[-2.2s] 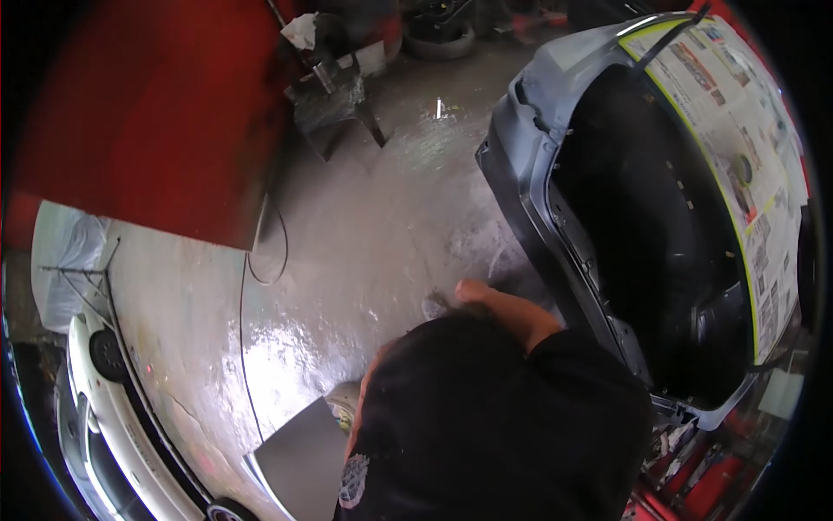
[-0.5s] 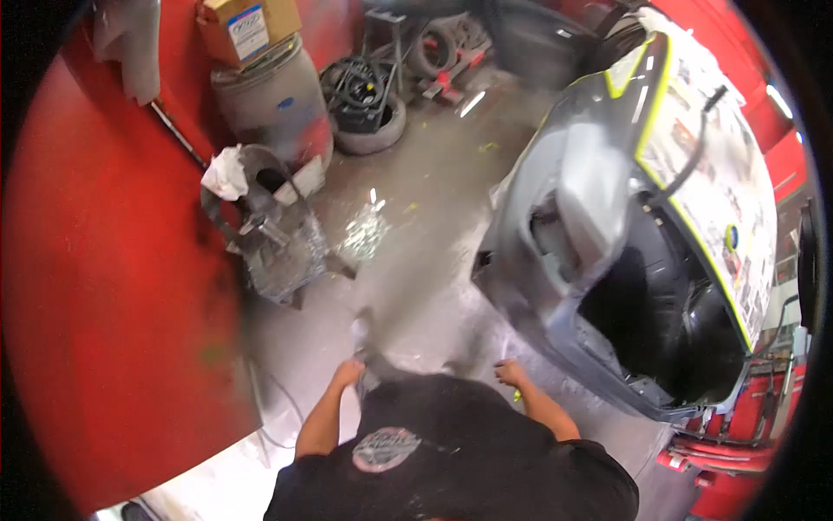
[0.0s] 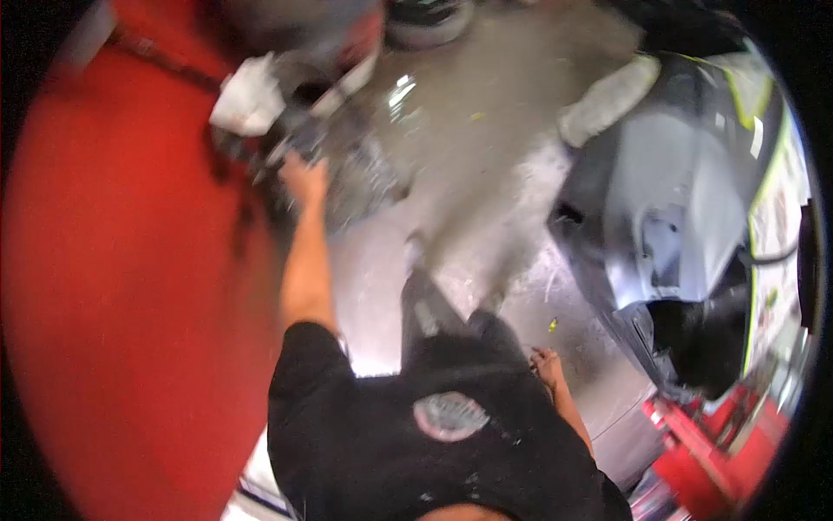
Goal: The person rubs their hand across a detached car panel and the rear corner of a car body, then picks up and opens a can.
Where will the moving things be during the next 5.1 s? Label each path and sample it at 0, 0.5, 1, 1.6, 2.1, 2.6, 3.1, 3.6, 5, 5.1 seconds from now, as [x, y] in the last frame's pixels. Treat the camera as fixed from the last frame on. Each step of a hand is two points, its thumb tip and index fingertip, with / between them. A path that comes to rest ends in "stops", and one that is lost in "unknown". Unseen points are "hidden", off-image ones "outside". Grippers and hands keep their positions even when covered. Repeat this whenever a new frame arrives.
metal bottle with black cap: [303, 148] [306, 165] [447, 267] [530, 366] [515, 405] [535, 413] [537, 403] [567, 390] [559, 379] [562, 376]
left hand: [323, 164]/[292, 153] [328, 159]/[318, 143] [486, 301]/[489, 281] [566, 423]/[582, 406] [539, 370]/[534, 359] [555, 361]/[545, 357] [605, 380]/[592, 379] [582, 384]/[579, 378] [656, 412]/[654, 408] [658, 442]/[656, 439]
right hand: [535, 360]/[535, 352] [515, 367]/[516, 361] [518, 359]/[526, 344] [555, 418]/[576, 405] [533, 425]/[544, 423] [561, 425]/[566, 427] [563, 417]/[568, 418] [588, 410]/[596, 408] stops

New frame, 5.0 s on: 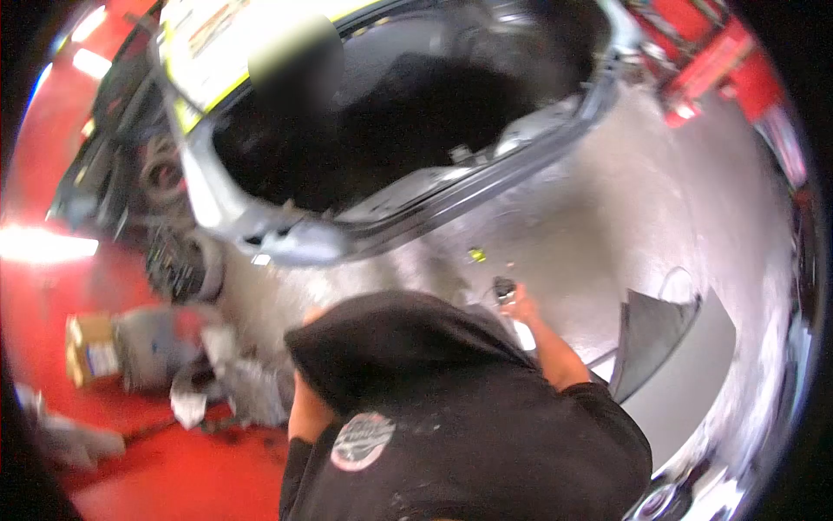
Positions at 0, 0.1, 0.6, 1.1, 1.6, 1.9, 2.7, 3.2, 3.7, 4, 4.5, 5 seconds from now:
metal bottle with black cap: [505, 292] [505, 287] [512, 292] [512, 299] [504, 295] [509, 295] [523, 295] [521, 303] [516, 296] [517, 301] [508, 301] [502, 304]
left hand: [365, 298]/[379, 287] [414, 314]/[433, 302] outside outside outside [456, 335]/[465, 319] [430, 318]/[428, 312] [406, 336]/[403, 337] [402, 334]/[398, 336] [400, 330]/[397, 334] [393, 338]/[393, 336] [355, 303]/[334, 287]
right hand: [503, 310]/[517, 287] [503, 306]/[518, 280] [508, 313]/[523, 288] [508, 316]/[523, 294] [500, 312]/[510, 289] [499, 310]/[510, 292] [520, 315]/[536, 289] [518, 321]/[533, 299] [513, 316]/[528, 289] [510, 316]/[525, 293] [503, 315]/[514, 293] [498, 318]/[507, 297]

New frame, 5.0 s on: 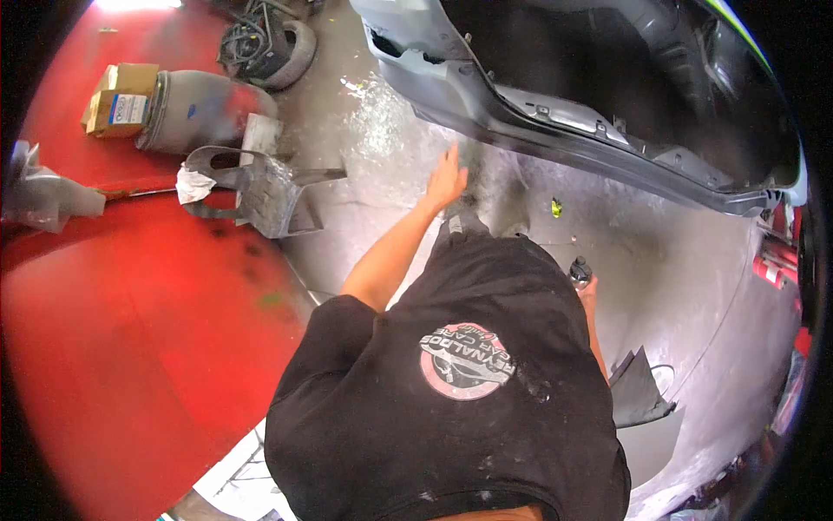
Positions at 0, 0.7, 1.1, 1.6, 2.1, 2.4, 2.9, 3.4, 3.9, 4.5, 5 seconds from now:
metal bottle with black cap: [579, 274] [557, 276] [542, 271] [530, 272] [524, 277] [526, 281] [526, 284] [526, 289] [522, 285] [520, 283] [526, 287]
left hand: [463, 172]/[452, 143] [420, 89]/[426, 61] [422, 89]/[429, 66] [428, 91]/[434, 66] [446, 104]/[453, 78] [440, 86]/[439, 66] [438, 83]/[436, 60] stops
right hand: [568, 283]/[587, 272] [543, 281]/[560, 275] [526, 280]/[547, 274] [514, 279]/[541, 273] [508, 284]/[534, 280] [508, 286]/[538, 288] [508, 290]/[537, 293] [508, 293]/[535, 296] [506, 288]/[533, 291] [505, 286]/[529, 288] [510, 289]/[537, 291]

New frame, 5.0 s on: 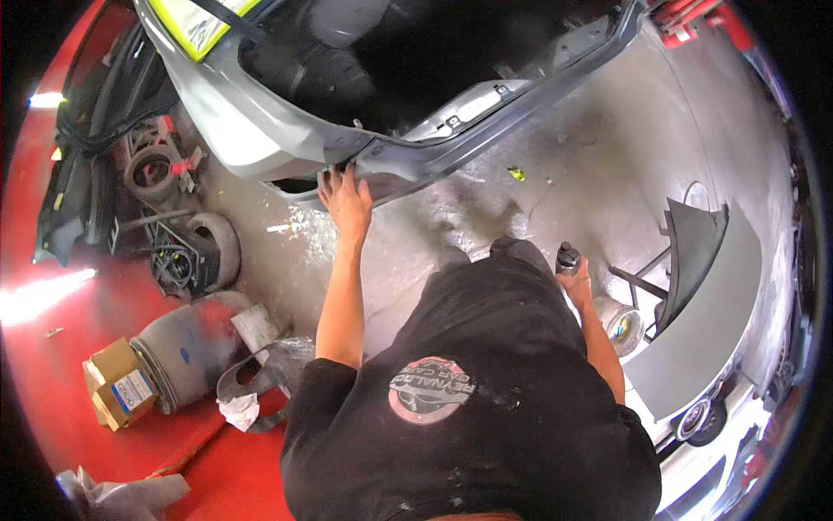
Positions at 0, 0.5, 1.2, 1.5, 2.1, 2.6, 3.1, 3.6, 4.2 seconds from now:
metal bottle with black cap: [568, 262] [592, 243] [633, 251] [635, 254] [701, 155] [725, 77] [702, 14] hidden hidden
left hand: [362, 183]/[350, 164] [377, 186]/[354, 164] [551, 210]/[540, 207] [521, 204]/[512, 207] [656, 73]/[645, 82] [708, 80]/[702, 71] [704, 23]/[695, 12] unknown
right hand: [559, 276]/[576, 256] [586, 258]/[600, 242] [628, 262]/[640, 248] [629, 264]/[642, 257] [697, 151]/[707, 158] [725, 76]/[729, 79] [706, 15]/[703, 10] unknown

